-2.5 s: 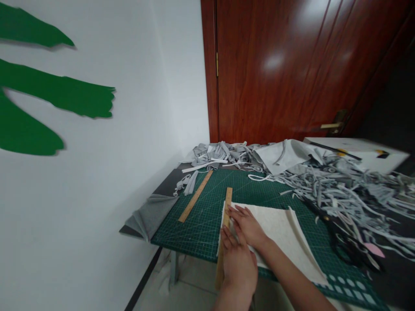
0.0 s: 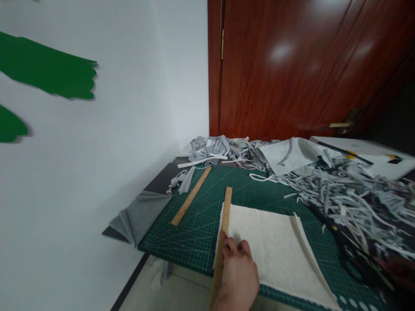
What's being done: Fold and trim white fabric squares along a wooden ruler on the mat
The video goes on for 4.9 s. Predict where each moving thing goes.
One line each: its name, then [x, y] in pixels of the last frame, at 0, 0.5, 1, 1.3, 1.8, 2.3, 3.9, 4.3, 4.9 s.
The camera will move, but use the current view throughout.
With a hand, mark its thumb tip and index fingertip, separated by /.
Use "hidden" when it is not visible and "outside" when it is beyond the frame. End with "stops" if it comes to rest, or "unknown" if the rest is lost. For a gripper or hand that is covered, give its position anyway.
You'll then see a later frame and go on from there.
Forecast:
pink tailor's chalk: hidden hidden hidden [210, 239] [213, 244] [213, 248] [212, 258] [212, 258] [214, 243]

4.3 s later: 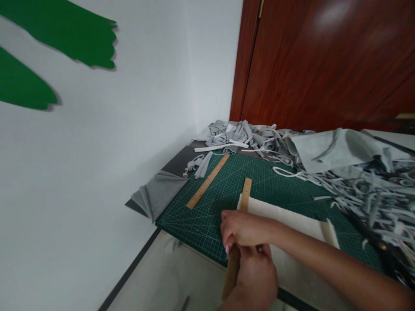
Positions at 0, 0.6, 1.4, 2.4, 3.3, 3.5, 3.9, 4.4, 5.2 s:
pink tailor's chalk: [228, 250] [231, 235] [237, 210] [235, 220] [237, 205] [238, 204] [239, 199] [241, 189] [239, 202]
right hand: [227, 243]/[227, 254] [228, 231]/[230, 239] [234, 207]/[233, 215] [233, 215]/[232, 222] [237, 201]/[234, 206] [237, 200]/[235, 204] [238, 196]/[236, 199] [241, 186]/[238, 190] [238, 200]/[237, 202]

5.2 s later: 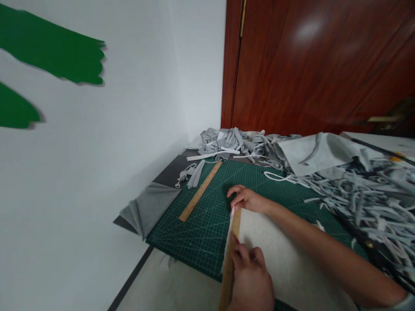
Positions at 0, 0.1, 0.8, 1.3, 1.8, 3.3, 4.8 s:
wooden ruler: [233, 238] [233, 238] [233, 237] [234, 235] [234, 236] [233, 238] [241, 230]
pink tailor's chalk: [233, 211] [233, 211] [233, 209] [233, 206] [232, 200] [228, 232] outside
left hand: [264, 271]/[254, 259] [264, 271]/[254, 258] [262, 273]/[254, 259] [260, 270]/[252, 258] [262, 273]/[254, 259] [263, 274]/[256, 259] [232, 249]/[239, 241]
right hand: [232, 209]/[231, 211] [231, 209]/[230, 212] [231, 206]/[230, 211] [232, 203]/[231, 208] [231, 199]/[229, 203] [226, 227]/[225, 235] outside

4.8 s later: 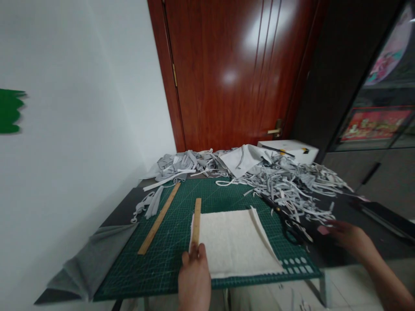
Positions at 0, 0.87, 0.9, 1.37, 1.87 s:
wooden ruler: [196, 238] [180, 239] [178, 237] [167, 235] [167, 244]
left hand: [195, 260]/[201, 251] [178, 251]/[185, 228] [176, 250]/[183, 228] [166, 244]/[175, 232] [226, 260]/[226, 243]
right hand: [331, 226]/[326, 227] [293, 223]/[299, 223] [293, 223]/[299, 222] [293, 225]/[298, 225] [290, 235]/[290, 227]

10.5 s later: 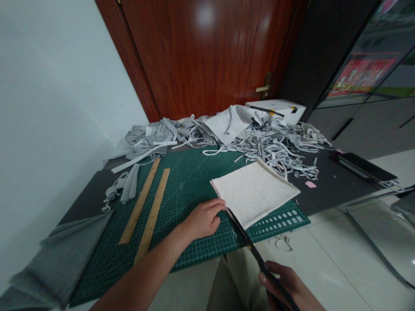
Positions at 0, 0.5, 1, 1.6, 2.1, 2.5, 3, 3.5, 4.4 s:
black tailor's scissors: [252, 247] [253, 247] [251, 247] [250, 243] [249, 240] [249, 240] [248, 239] [247, 239] [245, 235]
left hand: [216, 217]/[228, 212] [216, 216]/[229, 208] [214, 213]/[230, 210] [211, 216]/[225, 209] [210, 216]/[225, 208] [209, 214]/[225, 202] [212, 208]/[228, 205] [207, 210]/[223, 199] [207, 209]/[222, 201]
right hand: [256, 272]/[259, 283] [258, 272]/[261, 281] [257, 273]/[264, 283] [254, 264]/[258, 278] [250, 257]/[254, 271] [250, 258]/[256, 271] [248, 261]/[256, 272] [249, 260]/[257, 272] [246, 252]/[254, 268]

